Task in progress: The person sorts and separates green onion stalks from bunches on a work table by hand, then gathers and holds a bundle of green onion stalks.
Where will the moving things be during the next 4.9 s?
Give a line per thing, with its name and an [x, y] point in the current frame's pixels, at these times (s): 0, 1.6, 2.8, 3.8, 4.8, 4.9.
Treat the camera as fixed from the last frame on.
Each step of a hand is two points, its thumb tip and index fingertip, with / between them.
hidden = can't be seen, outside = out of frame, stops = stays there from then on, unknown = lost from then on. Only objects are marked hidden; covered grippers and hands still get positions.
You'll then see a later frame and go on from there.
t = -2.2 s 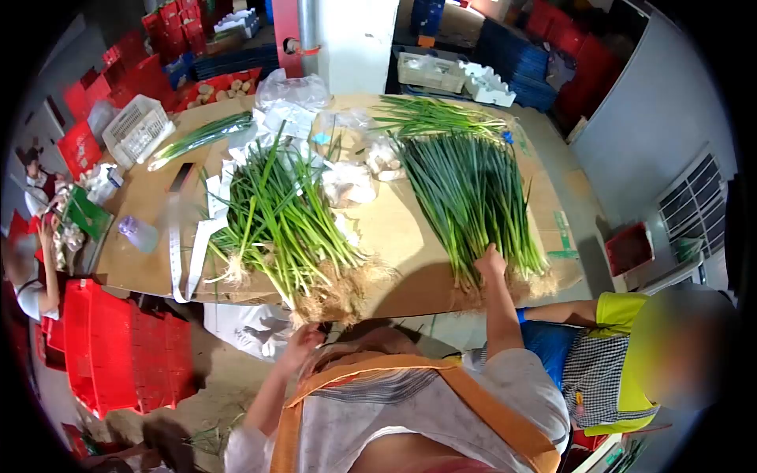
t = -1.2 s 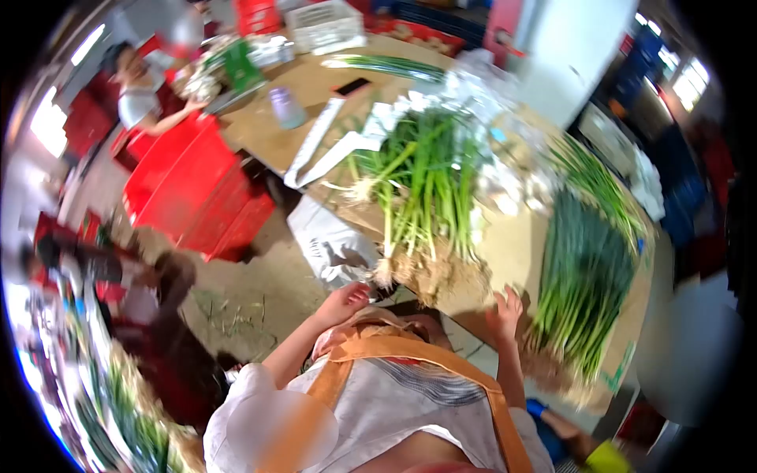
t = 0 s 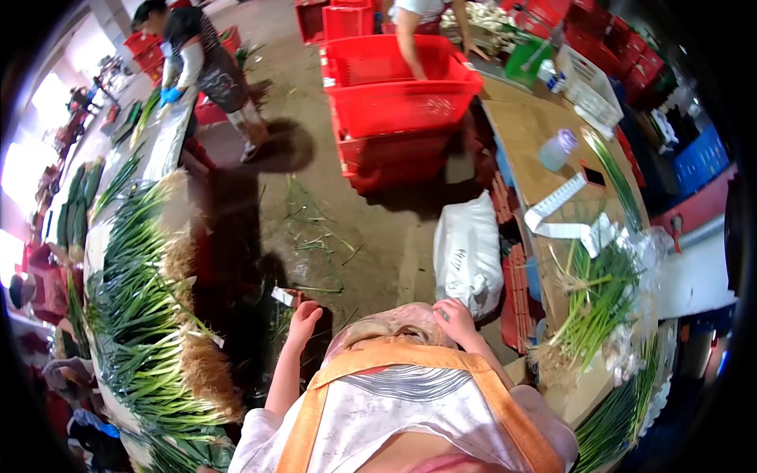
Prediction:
bundle of green onions: hidden hidden [137, 196] [127, 200] [122, 190] [123, 191]
left hand: [319, 310]/[319, 304] [248, 287]/[247, 290] [161, 201]/[163, 206] [130, 228]/[129, 234] [124, 230]/[125, 228] [125, 229]/[125, 227]
right hand: [436, 314]/[437, 309] [244, 171]/[242, 168] [157, 201]/[155, 198] [142, 189]/[144, 193] [135, 179]/[137, 185] [137, 180]/[139, 186]

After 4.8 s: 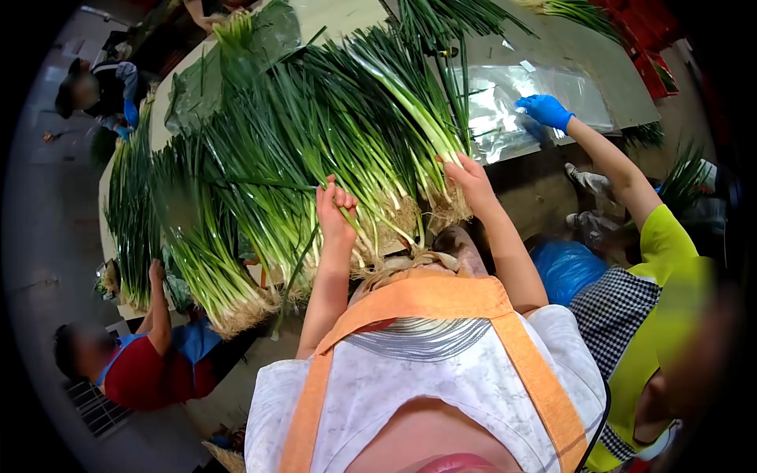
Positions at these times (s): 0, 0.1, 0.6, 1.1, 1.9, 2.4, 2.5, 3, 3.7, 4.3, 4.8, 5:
bundle of green onions: [416, 112] [415, 112] [368, 138] [347, 173] [331, 179] [306, 176] [307, 180] [301, 201] [343, 180] [313, 190] [315, 176] [312, 178]
left hand: [330, 184]/[335, 177] [333, 184]/[338, 179] [381, 173]/[389, 163] [387, 185]/[389, 178] [338, 177]/[347, 175] [329, 199]/[330, 192] [330, 203]/[331, 196] [319, 222]/[322, 218] [359, 199]/[365, 199] [332, 208]/[334, 215] [333, 197]/[335, 202] [328, 201]/[331, 203]
right hand: [445, 165]/[435, 162] [444, 168]/[435, 164] [426, 220]/[420, 201] [425, 212]/[428, 206] [442, 257]/[443, 254] [430, 221]/[437, 200] [417, 231]/[425, 214] [444, 198]/[449, 183] [392, 226]/[391, 229] [439, 175]/[447, 149] [442, 144]/[447, 132] [446, 177]/[448, 168]

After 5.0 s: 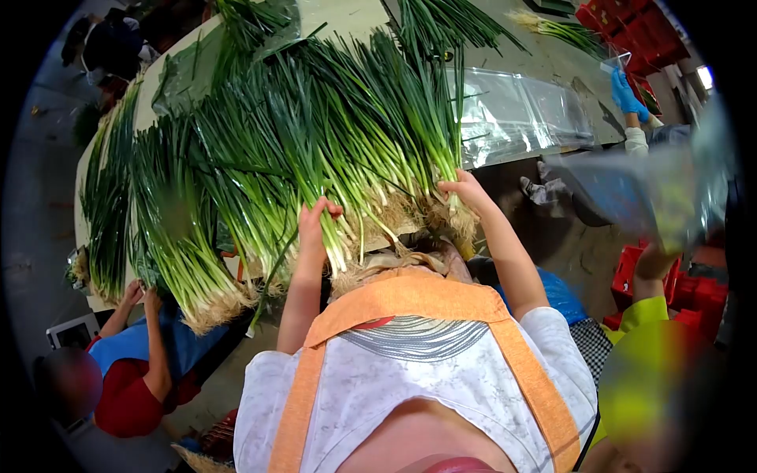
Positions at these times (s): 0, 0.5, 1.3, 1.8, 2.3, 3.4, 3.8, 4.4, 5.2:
bundle of green onions: [307, 171] [348, 172] [367, 166] [365, 166] [368, 169] [374, 144] [359, 138] [376, 139] [346, 186]
peeled green onion leaf: hidden hidden hidden hidden hidden hidden [512, 204] [470, 206] [507, 182]
left hand: [322, 196]/[324, 199] [375, 192]/[373, 188] [376, 186]/[382, 186] [374, 182]/[384, 179] [378, 181]/[383, 181] [380, 144]/[391, 153] [370, 138]/[379, 144] [406, 150]/[402, 148] [342, 258]/[328, 228]
right hand: [440, 183]/[442, 175] [407, 200]/[403, 192] [399, 209]/[397, 199] [389, 207]/[398, 215] [400, 192]/[404, 201] [422, 196]/[418, 198] [498, 198]/[496, 197] [456, 209]/[459, 202] [492, 167]/[500, 165]

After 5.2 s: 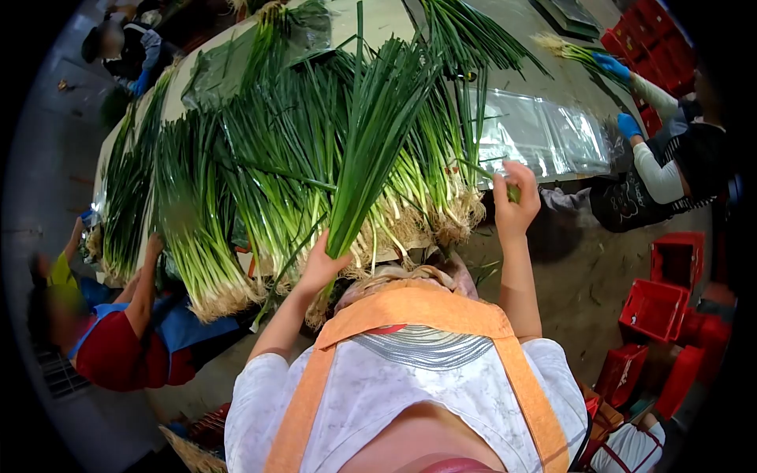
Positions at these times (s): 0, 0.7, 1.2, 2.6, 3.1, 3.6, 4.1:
bundle of green onions: [361, 189] [378, 198] [386, 188] [472, 222] [472, 221] [467, 218] [457, 212]
peeled green onion leaf: [511, 189] [428, 190] [564, 183] [542, 247] [535, 242] [527, 235] [513, 231]
left hand: [351, 257]/[340, 227] [364, 266]/[355, 241] [362, 278]/[359, 247] [406, 293]/[412, 263] [409, 292]/[414, 263] [407, 289]/[413, 259] [404, 288]/[408, 259]
right hand: [497, 175]/[504, 173] [416, 161]/[421, 164] [573, 167]/[575, 165] [543, 219]/[544, 218] [542, 217]/[542, 213] [538, 207]/[534, 205] [531, 203]/[524, 202]

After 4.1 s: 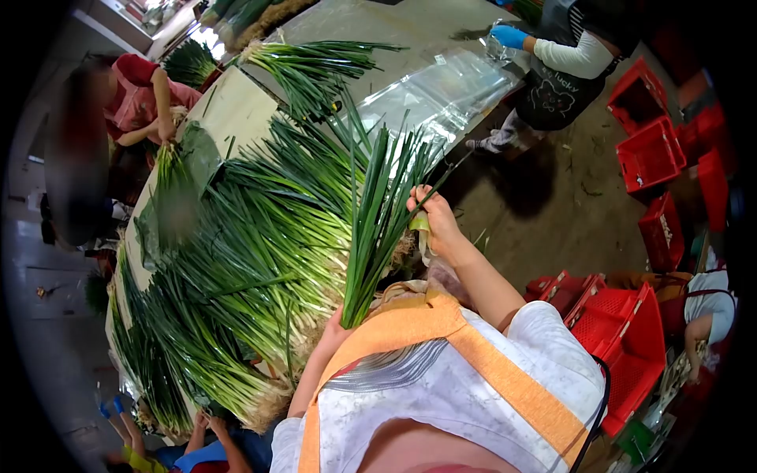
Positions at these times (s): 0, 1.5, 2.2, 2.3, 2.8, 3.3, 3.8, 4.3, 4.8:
bundle of green onions: [374, 236] [380, 236] [350, 263] [346, 261] [254, 330] [275, 320] [282, 309] [290, 302] [280, 301]
peeled green onion leaf: [421, 222] [473, 164] [374, 145] [370, 145] [398, 147] hidden hidden hidden hidden
left hand: [368, 326]/[360, 300] [372, 316]/[358, 290] [380, 339]/[360, 319] [379, 342]/[360, 322] [304, 368]/[294, 363] [286, 357]/[299, 349] [292, 348]/[301, 336] [293, 336]/[302, 323] [277, 333]/[284, 333]
right hand: [419, 187]/[413, 191] [464, 132]/[455, 133] [370, 143]/[364, 142] [363, 139]/[356, 137] [388, 142]/[383, 142] [305, 369]/[302, 354] [310, 357]/[308, 340] [346, 370]/[337, 358] [357, 365]/[347, 359]

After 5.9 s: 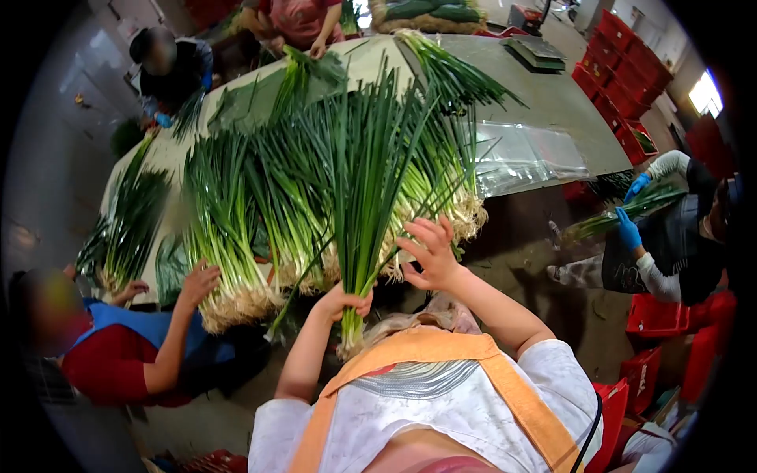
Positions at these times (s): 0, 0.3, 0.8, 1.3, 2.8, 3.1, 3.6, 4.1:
bundle of green onions: [361, 225] [341, 232] [356, 237] [424, 229] [451, 71] stops
left hand: [363, 304]/[374, 284] [342, 320]/[358, 301] [352, 326]/[368, 310] [415, 260]/[419, 251] [422, 191]/[411, 187] [422, 199]/[415, 191] [392, 234]/[389, 225] [397, 250]/[396, 241]
right hand: [413, 256]/[401, 238] [455, 215]/[459, 192] [435, 271]/[410, 274] [446, 209]/[426, 196] [459, 74]/[460, 68] [489, 101]/[488, 95] [487, 182]/[488, 175] [469, 188]/[478, 185]

